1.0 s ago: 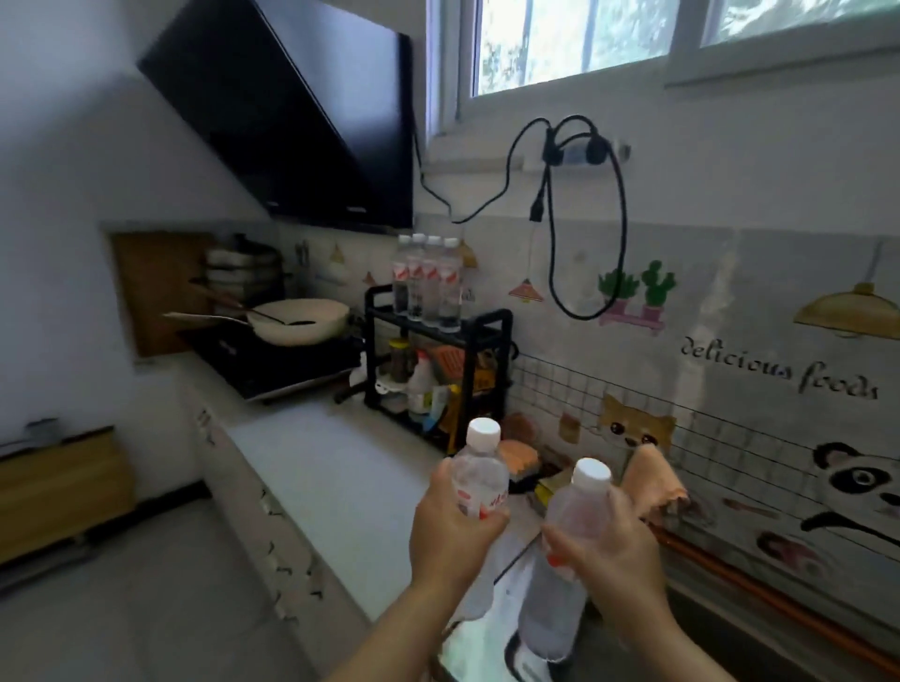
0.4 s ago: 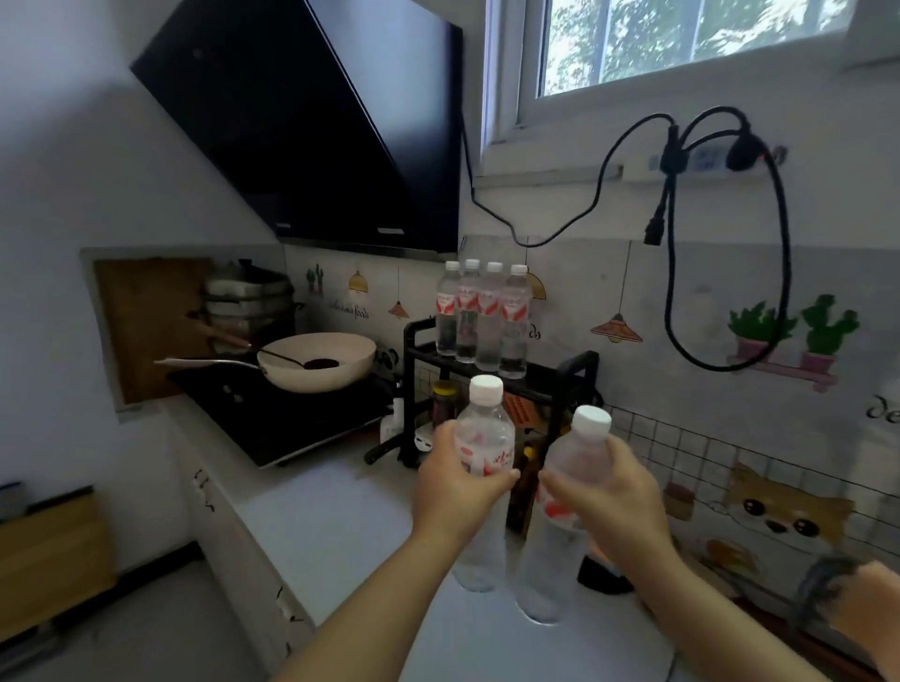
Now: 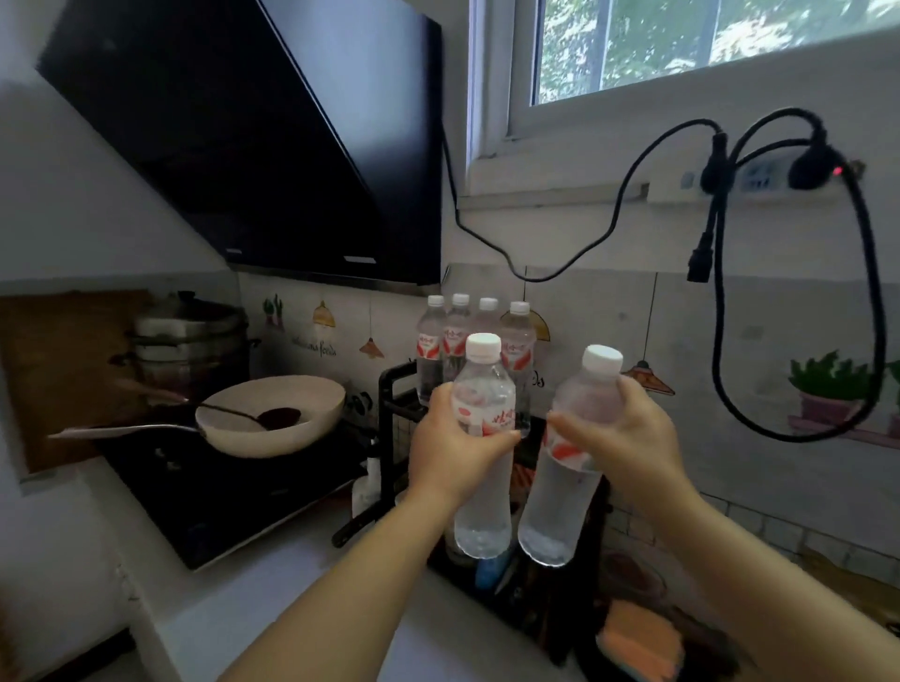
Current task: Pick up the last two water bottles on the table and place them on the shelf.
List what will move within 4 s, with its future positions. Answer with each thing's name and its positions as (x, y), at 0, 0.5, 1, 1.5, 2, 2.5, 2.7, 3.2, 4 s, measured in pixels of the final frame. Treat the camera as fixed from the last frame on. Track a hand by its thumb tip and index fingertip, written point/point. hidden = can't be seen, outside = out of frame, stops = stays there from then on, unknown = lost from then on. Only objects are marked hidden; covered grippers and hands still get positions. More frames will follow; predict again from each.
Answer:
clear water bottle with red label: (482, 447) (483, 365) (487, 360) (487, 359) (487, 358) (498, 360) (507, 362) (552, 370) (565, 386)
clear water bottle with red label: (574, 457) (540, 357) (549, 371) (542, 370) stops
left hand: (519, 429)/(478, 386) (509, 354)/(490, 325) (513, 355)/(496, 329) (514, 353)/(495, 327) (513, 352)/(493, 326) (521, 353)/(506, 323) (532, 356)/(514, 327) (578, 366)/(557, 336) (592, 380)/(552, 350)
right hand: (549, 414)/(578, 376) (534, 335)/(560, 312) (542, 350)/(582, 331) (548, 358)/(556, 331) (537, 358)/(557, 329) (530, 352)/(563, 325) (537, 354)/(565, 330) (586, 359)/(616, 350) (609, 426)/(631, 401)

